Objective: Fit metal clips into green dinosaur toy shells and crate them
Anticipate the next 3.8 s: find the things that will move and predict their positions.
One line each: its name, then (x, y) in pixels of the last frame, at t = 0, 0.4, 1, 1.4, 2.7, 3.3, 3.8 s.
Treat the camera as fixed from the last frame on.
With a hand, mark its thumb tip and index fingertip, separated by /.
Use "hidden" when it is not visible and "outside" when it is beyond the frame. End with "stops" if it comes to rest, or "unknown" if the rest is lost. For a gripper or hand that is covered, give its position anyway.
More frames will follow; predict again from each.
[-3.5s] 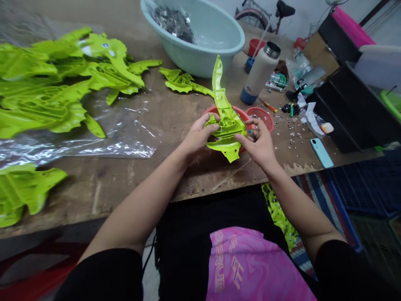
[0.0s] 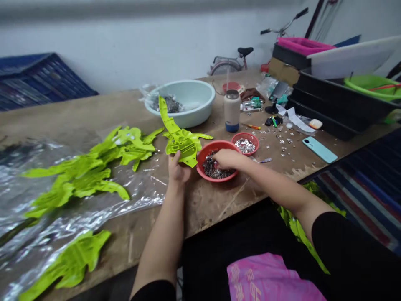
green dinosaur toy shell: (182, 144) (187, 145) (195, 146) (198, 146) (197, 150) (192, 149) (197, 150)
left hand: (185, 146)/(181, 139) (190, 156)/(180, 139) (200, 155)/(187, 141) unknown
right hand: (219, 160)/(217, 162) (217, 159)/(216, 163) (206, 151)/(208, 148) (200, 153)/(200, 151) (245, 141)/(241, 141) (244, 142)/(241, 143) (249, 139)/(246, 139)

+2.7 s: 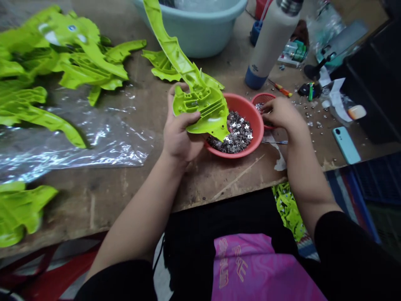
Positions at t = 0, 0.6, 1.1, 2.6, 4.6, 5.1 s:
green dinosaur toy shell: (199, 102) (194, 98) (200, 102) (206, 106) hidden hidden
left hand: (205, 114)/(187, 89) (192, 102)/(192, 68) (196, 109)/(194, 68) (202, 115)/(198, 93) unknown
right hand: (266, 111)/(260, 109) (263, 112)/(257, 112) (271, 110)/(267, 109) (282, 125)/(279, 123) unknown

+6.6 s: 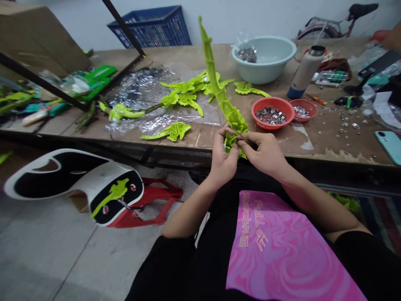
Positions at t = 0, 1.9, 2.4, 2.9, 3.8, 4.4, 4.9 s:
green dinosaur toy shell: (234, 130) hidden hidden (223, 140) (224, 159) (224, 158) (216, 160)

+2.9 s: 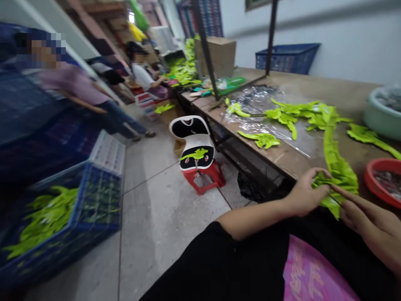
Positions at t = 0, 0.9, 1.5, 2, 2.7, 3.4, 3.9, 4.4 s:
green dinosaur toy shell: (335, 180) (320, 197) (320, 196) (312, 193) (313, 196) hidden hidden hidden
green dinosaur toy shell: (264, 140) (264, 140) (264, 140) (264, 140) (264, 140) (264, 140) (301, 166) (293, 171)
left hand: (344, 193)/(329, 181) (314, 200)/(313, 194) (323, 200)/(313, 191) (311, 194)/(300, 182) (309, 193)/(300, 184) (295, 155)/(290, 141) (297, 175)/(299, 171) (289, 180)/(284, 173)
right hand: (338, 202)/(325, 197) (319, 204)/(337, 218) (316, 202)/(342, 214) (332, 191)/(341, 203) (318, 196)/(328, 192) unknown

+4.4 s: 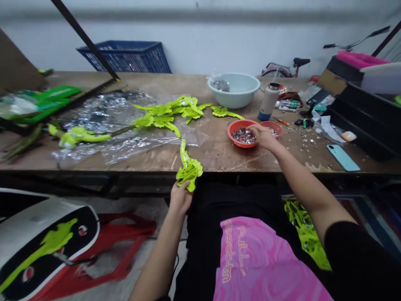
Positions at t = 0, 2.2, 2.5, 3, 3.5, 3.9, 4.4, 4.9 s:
green dinosaur toy shell: (189, 170) (171, 218) (189, 210) (196, 191) (160, 222) (174, 194) (189, 184) (174, 196)
small thin screwdriver: hidden (232, 188) (237, 182) (231, 181) (224, 181) (218, 181) (221, 185) hidden
left hand: (191, 181)/(185, 177) (212, 202)/(205, 172) (223, 204)/(211, 169) (229, 193)/(213, 154) (207, 208)/(194, 178) (205, 195)/(186, 179) (210, 193)/(190, 180) (170, 208)/(166, 194)
right hand: (251, 130)/(247, 134) (211, 203)/(226, 188) (234, 187)/(232, 185) unknown

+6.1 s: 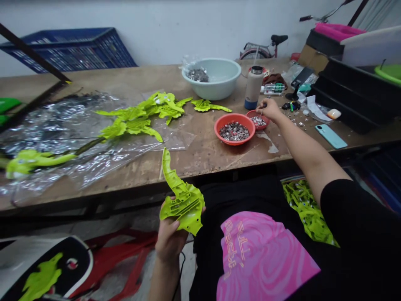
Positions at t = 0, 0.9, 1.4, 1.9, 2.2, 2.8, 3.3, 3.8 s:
green dinosaur toy shell: (184, 203) (224, 162) (223, 172) (234, 193) (233, 192) (233, 185) (238, 182) (233, 183)
small thin screwdriver: hidden (266, 154) (250, 180) (243, 166) (241, 166) (234, 148) hidden hidden
left hand: (179, 218)/(173, 198) (229, 173)/(215, 152) (232, 179)/(222, 156) (227, 196)/(235, 174) (225, 197)/(235, 173) (230, 192)/(233, 170) (236, 185)/(229, 171) (239, 187)/(227, 175)
right hand: (257, 113)/(260, 108) (240, 159)/(259, 145) (234, 181)/(249, 183) (229, 176)/(239, 172) (230, 174)/(237, 176) (228, 172)/(226, 166) (240, 161)/(241, 163) (233, 185)/(245, 186)

